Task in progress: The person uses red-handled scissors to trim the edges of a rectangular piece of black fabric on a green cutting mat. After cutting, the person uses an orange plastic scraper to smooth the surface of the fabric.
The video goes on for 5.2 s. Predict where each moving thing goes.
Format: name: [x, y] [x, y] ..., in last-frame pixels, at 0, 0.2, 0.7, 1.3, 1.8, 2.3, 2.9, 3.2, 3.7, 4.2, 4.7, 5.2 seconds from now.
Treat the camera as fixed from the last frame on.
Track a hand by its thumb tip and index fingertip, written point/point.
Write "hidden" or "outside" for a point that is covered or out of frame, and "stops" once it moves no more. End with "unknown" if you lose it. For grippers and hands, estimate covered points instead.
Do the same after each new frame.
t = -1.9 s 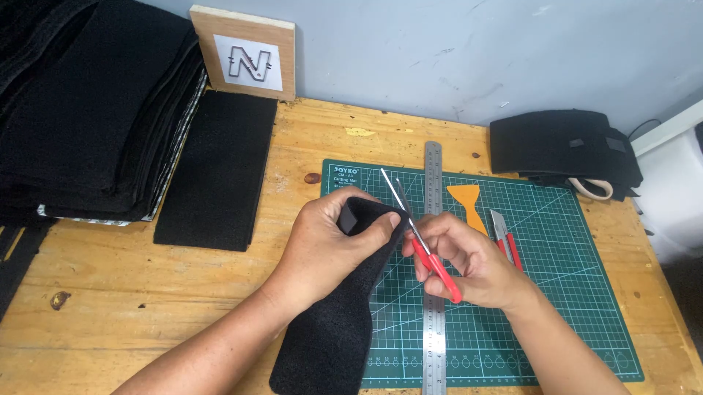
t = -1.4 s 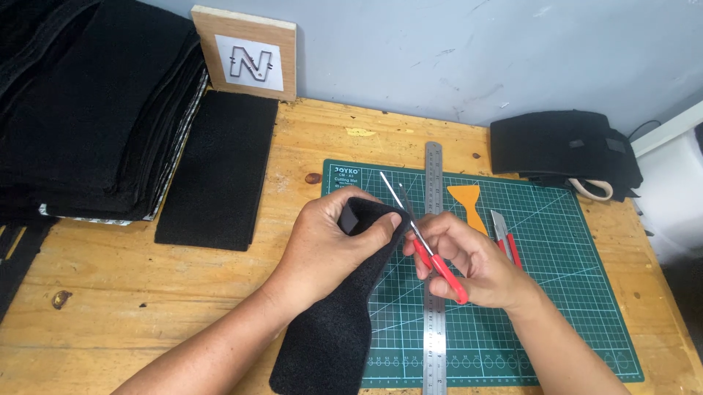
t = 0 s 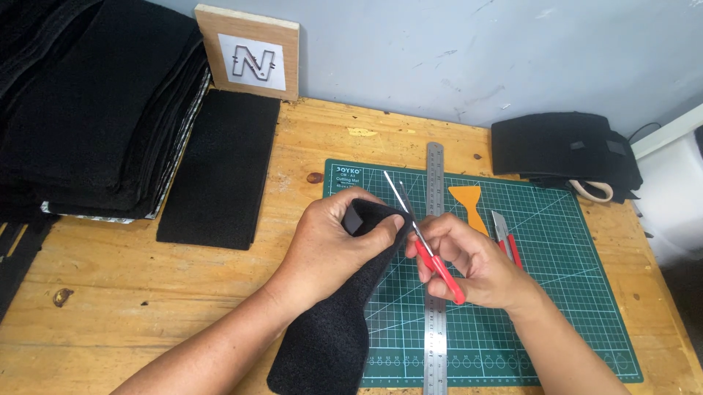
red-handled scissors: [422, 240] [422, 241] [425, 240] [423, 242] [424, 242] [423, 243] [422, 243] [422, 242] [427, 245] [449, 216] [434, 230] [446, 210]
black fabric piece with rounded corners: [335, 306] [335, 306] [335, 306] [333, 307] [331, 307] [330, 307] [329, 307] [328, 307] [328, 307] [355, 294] [370, 293] [366, 265]
left hand: [398, 221]/[390, 218] [397, 221]/[388, 217] [398, 223]/[391, 218] [398, 224]/[391, 219] [396, 225]/[391, 220] [395, 224]/[390, 219] [396, 223]/[391, 218] [396, 223]/[393, 218] [399, 227]/[393, 220] [386, 208]/[388, 205] [394, 211]/[398, 204] [360, 181]/[366, 172]
right hand: [423, 291]/[418, 252] [422, 291]/[418, 251] [431, 291]/[420, 251] [429, 294]/[420, 253] [434, 294]/[423, 254] [429, 295]/[418, 254] [427, 295]/[420, 255] [424, 290]/[418, 252] [439, 297]/[425, 255] [438, 255]/[433, 220] [431, 278]/[418, 226] [440, 246]/[428, 206]

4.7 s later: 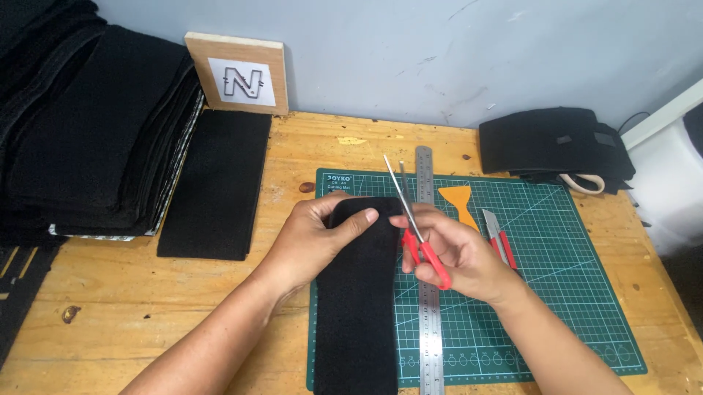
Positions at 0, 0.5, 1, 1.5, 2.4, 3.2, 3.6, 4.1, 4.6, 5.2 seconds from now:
red-handled scissors: [416, 230] [429, 210] [423, 223] [404, 235] [398, 242] [401, 249] stops
black fabric piece with rounded corners: [357, 294] [355, 269] [336, 280] [323, 280] [322, 296] [327, 300] stops
left hand: [376, 214]/[380, 207] [344, 187]/[351, 179] [364, 200]/[365, 190] [350, 196]/[358, 195] [373, 224]/[372, 239] [376, 232]/[378, 233] [377, 231]/[378, 233] [376, 231]/[377, 234] [374, 228]/[376, 231] [377, 234]/[377, 236]
right hand: [415, 276]/[401, 227] [425, 245]/[412, 207] [420, 257]/[407, 219] [404, 272]/[390, 234] [407, 287]/[396, 247] [406, 292]/[395, 254] stops

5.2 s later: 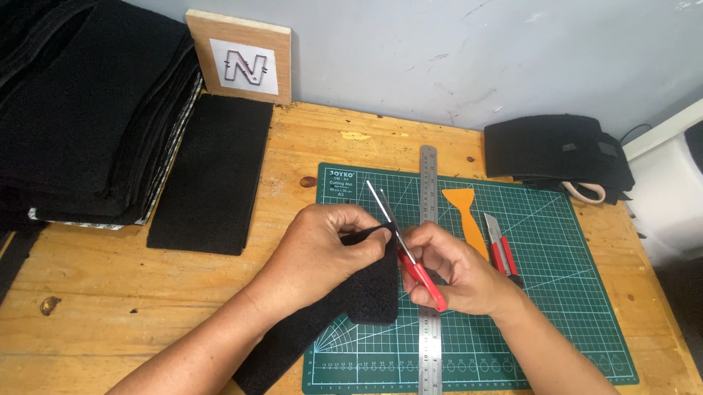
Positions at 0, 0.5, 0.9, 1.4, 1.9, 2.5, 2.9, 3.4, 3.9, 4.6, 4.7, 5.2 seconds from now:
black fabric piece with rounded corners: [326, 303] [324, 304] [320, 305] [319, 307] [321, 294] [325, 286] [325, 289] [319, 292] stops
left hand: [386, 234]/[385, 237] [385, 243]/[385, 243] [384, 245]/[385, 247] [385, 251]/[386, 253] [383, 224]/[391, 222] [376, 212]/[381, 209] [370, 210]/[369, 210] [375, 211]/[368, 214] [378, 217]/[369, 221] stops
right hand: [409, 300]/[402, 258] [412, 305]/[405, 262] [415, 311]/[406, 267] [419, 308]/[409, 267] [424, 300]/[404, 254] [415, 290]/[399, 242] [409, 288]/[393, 239] [396, 286]/[390, 244] [394, 287]/[391, 246] stops

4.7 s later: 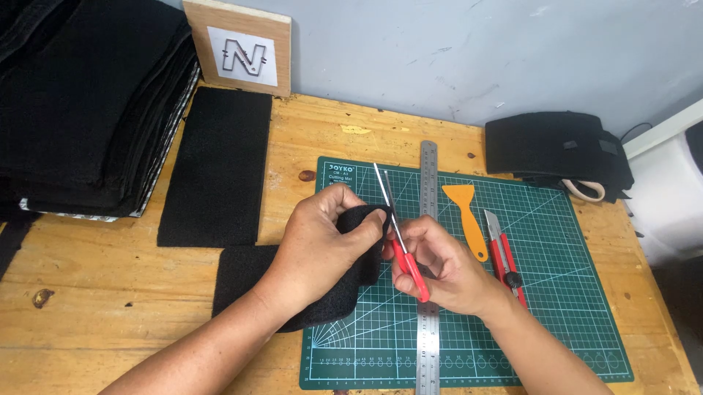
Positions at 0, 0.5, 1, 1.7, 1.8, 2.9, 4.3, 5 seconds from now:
red-handled scissors: [400, 240] [401, 241] [401, 241] [404, 242] [405, 241] [408, 247] [412, 248] [414, 239]
left hand: [378, 216]/[369, 219] [381, 215]/[370, 220] [380, 216]/[370, 219] [380, 218]/[369, 222] [380, 219]/[369, 223] [382, 229]/[372, 233] [385, 231]/[374, 234] [384, 223]/[376, 225]
right hand: [393, 284]/[392, 246] [399, 285]/[391, 246] [393, 286]/[391, 248] [401, 288]/[399, 250] [403, 289]/[401, 253] [413, 297]/[407, 262] [418, 299]/[408, 259] [411, 282]/[406, 246]

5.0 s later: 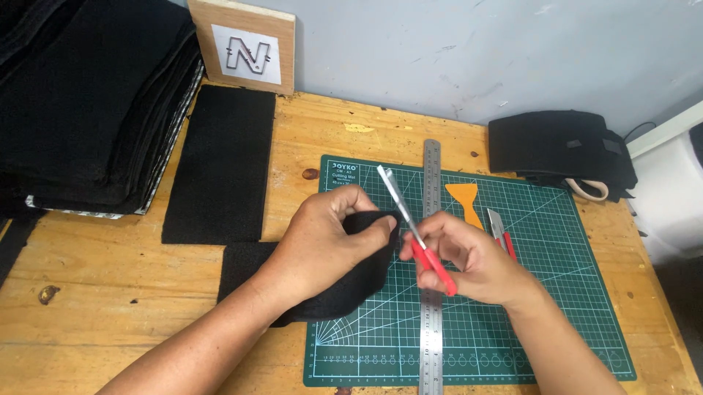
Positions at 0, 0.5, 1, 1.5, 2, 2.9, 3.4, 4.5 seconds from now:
red-handled scissors: [417, 237] [427, 228] [451, 201] [452, 190] [449, 197] [458, 185] [468, 182] [456, 189]
black fabric piece with rounded corners: [321, 284] [339, 260] [359, 267] [367, 242] [368, 244] stops
left hand: [387, 221]/[379, 223] [375, 182]/[371, 175] [368, 187]/[367, 175] [344, 172]/[343, 165] [342, 176]/[342, 169] [342, 178]/[346, 168] stops
right hand: [414, 280]/[409, 244] [430, 276]/[417, 238] [438, 231]/[434, 192] [431, 213]/[438, 185] [426, 228]/[432, 194] [436, 216]/[438, 182] [439, 204]/[451, 181] [431, 219]/[441, 189]

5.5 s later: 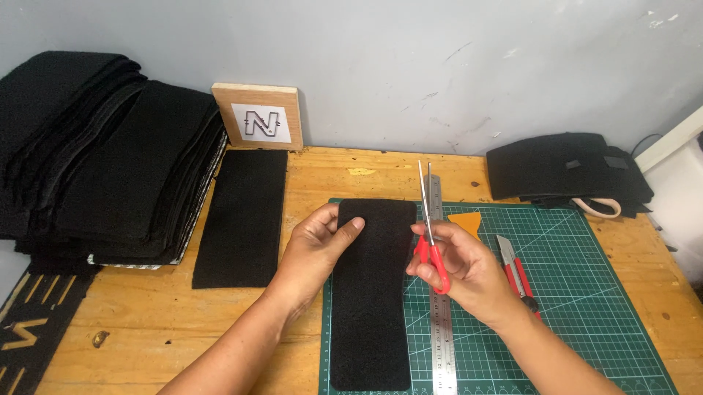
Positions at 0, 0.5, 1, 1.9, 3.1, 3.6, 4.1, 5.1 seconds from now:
red-handled scissors: [429, 235] [431, 233] [439, 223] [439, 226] [434, 229] [433, 229] [433, 229] [447, 218]
black fabric piece with rounded corners: [372, 293] [372, 292] [370, 287] [370, 288] [374, 289] [373, 287] [374, 286] [382, 269]
right hand: [416, 270]/[415, 233] [417, 270]/[417, 234] [419, 257]/[421, 223] [421, 259]/[422, 226] [420, 264]/[420, 221] [421, 266]/[419, 222] [421, 265]/[418, 221] [433, 250]/[433, 209]

